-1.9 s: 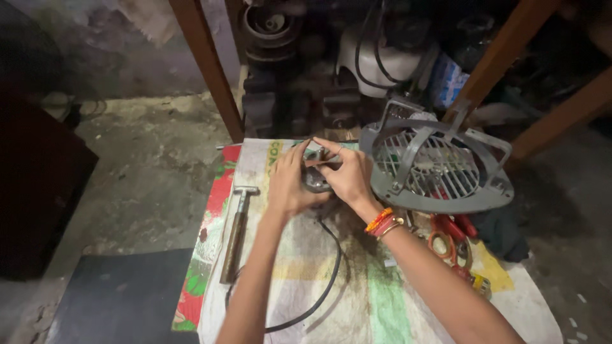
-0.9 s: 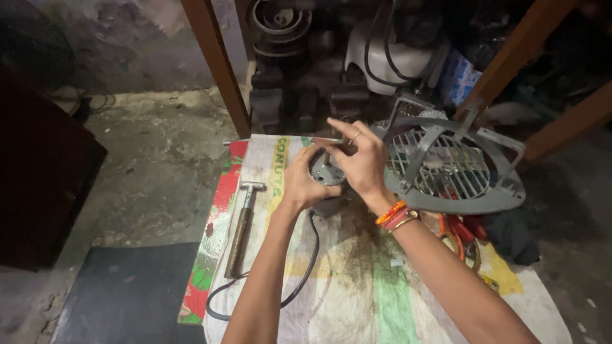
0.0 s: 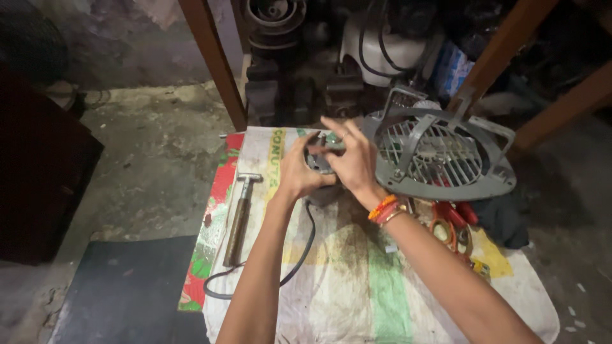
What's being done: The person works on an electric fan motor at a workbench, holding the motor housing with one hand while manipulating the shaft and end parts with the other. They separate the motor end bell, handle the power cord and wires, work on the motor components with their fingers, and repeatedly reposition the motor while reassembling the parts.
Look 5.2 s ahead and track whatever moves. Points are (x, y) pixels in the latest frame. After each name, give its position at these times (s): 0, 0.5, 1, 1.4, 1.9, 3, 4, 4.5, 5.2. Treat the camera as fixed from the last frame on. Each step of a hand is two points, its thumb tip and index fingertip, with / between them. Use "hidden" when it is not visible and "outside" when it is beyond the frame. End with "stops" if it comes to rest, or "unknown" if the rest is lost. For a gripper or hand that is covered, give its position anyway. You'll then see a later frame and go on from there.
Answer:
small brown sandpaper piece: (323, 149) (326, 143) (324, 147) (326, 139) (323, 150) (325, 149) (325, 141) stops

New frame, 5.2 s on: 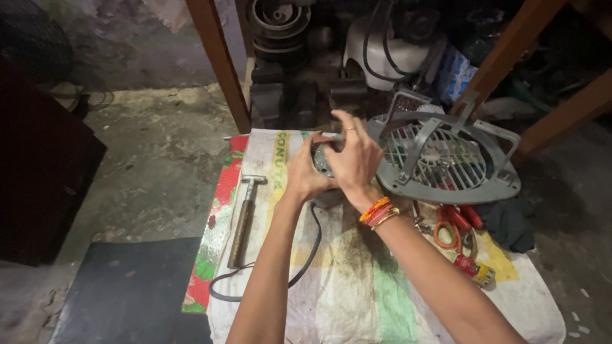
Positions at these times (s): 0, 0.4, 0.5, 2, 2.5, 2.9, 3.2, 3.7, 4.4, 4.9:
small brown sandpaper piece: (326, 140) (325, 148) (326, 143) (326, 150) (328, 142) (326, 155) (326, 153) (328, 142) (323, 153) (325, 156)
left hand: (344, 180)/(325, 137) (343, 179)/(319, 131) (346, 181)/(319, 132) (339, 182)/(317, 133) (339, 182)/(314, 133) (339, 182)/(315, 133) (340, 182)/(316, 133) (341, 181)/(318, 132) (334, 185)/(315, 127) (346, 178)/(306, 137)
right hand: (329, 147)/(337, 116) (328, 151)/(332, 119) (329, 145)/(335, 117) (329, 151)/(330, 125) (330, 146)/(335, 118) (328, 153)/(329, 125) (328, 154)/(327, 124) (330, 144)/(332, 127) (324, 155)/(325, 139) (330, 158)/(325, 143)

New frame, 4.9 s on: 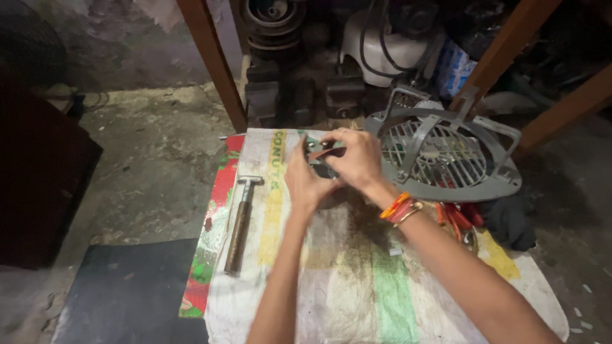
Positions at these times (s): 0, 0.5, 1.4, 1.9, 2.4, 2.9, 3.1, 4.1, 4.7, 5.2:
left hand: (345, 176)/(304, 135) (335, 182)/(320, 128) (331, 183)/(318, 128) (332, 180)/(316, 129) (336, 179)/(320, 126) (330, 185)/(323, 133) (331, 186)/(328, 135) (329, 184)/(323, 132) (332, 162)/(299, 148) (337, 181)/(313, 137)
right hand: (328, 156)/(322, 141) (329, 151)/(322, 125) (328, 148)/(319, 123) (327, 154)/(315, 124) (329, 151)/(317, 122) (328, 147)/(326, 117) (326, 151)/(328, 120) (328, 156)/(325, 134) (328, 159)/(327, 146) (330, 152)/(326, 127)

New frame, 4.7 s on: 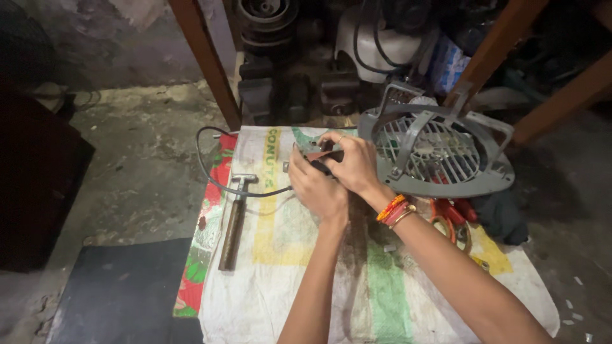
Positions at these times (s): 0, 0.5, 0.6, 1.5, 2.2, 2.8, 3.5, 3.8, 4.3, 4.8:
small brown sandpaper piece: (320, 156) (318, 142) (318, 153) (317, 150) (323, 142) stops
left hand: (327, 160)/(295, 145) (333, 178)/(308, 135) (336, 176)/(310, 134) (337, 177)/(312, 135) (340, 179)/(314, 137) (341, 179)/(311, 135) (340, 177)/(313, 135) stops
right hand: (324, 157)/(323, 143) (326, 149)/(321, 124) (326, 154)/(316, 126) (322, 151)/(321, 122) (318, 143)/(337, 110) (320, 141)/(333, 108) (317, 142)/(328, 110) (317, 142)/(327, 110) (318, 142)/(328, 111) (314, 145)/(329, 111)

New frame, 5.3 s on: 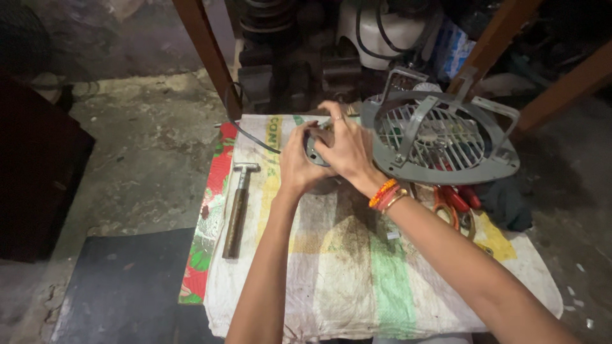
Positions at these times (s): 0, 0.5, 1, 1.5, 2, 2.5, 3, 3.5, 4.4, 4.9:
small brown sandpaper piece: (321, 135) (323, 121) (324, 126) (319, 128) (319, 127) (320, 125) (319, 115) (314, 131) (355, 176) (347, 169)
left hand: (338, 165)/(313, 121) (337, 169)/(312, 123) (337, 166)/(311, 122) (338, 167)/(312, 122) (337, 167)/(314, 122) (334, 168)/(307, 122) (334, 168)/(310, 121) (330, 167)/(306, 119) (320, 162)/(297, 121) (329, 188)/(289, 146)
right hand: (315, 134)/(322, 102) (317, 127)/(326, 98) (316, 125)/(328, 93) (315, 125)/(322, 92) (316, 129)/(317, 97) (315, 126)/(320, 93) (314, 120)/(319, 90) (310, 132)/(309, 97) (349, 208)/(355, 180) (355, 185)/(348, 163)

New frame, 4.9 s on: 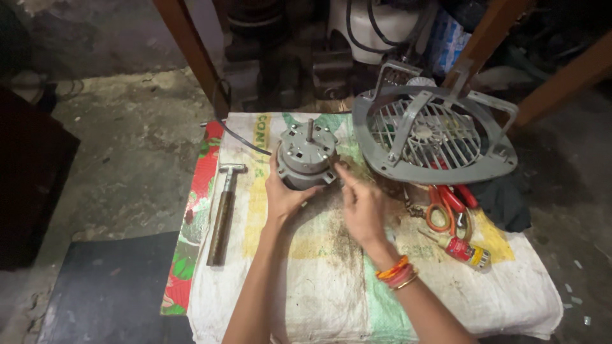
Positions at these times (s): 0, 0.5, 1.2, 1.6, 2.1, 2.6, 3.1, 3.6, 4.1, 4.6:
small brown sandpaper piece: (340, 167) (343, 173) (346, 172) (322, 144) (325, 151) (329, 145) (327, 149) (356, 126) (328, 135) (329, 130)
left hand: (323, 187)/(281, 144) (326, 185)/(289, 154) (331, 189)/(288, 161) (330, 188)/(289, 160) (329, 187)/(287, 157) (329, 185)/(290, 154) (327, 184)/(283, 147) (332, 188)/(310, 154) (328, 179)/(303, 157) (322, 183)/(296, 163)
right hand: (349, 183)/(342, 161) (339, 192)/(341, 173) (347, 192)/(352, 174) (340, 167)/(323, 146) (345, 168)/(327, 146) (345, 167)/(327, 145) (335, 171)/(326, 155) (358, 141)/(354, 130) (334, 152)/(329, 136) (342, 154)/(329, 135)

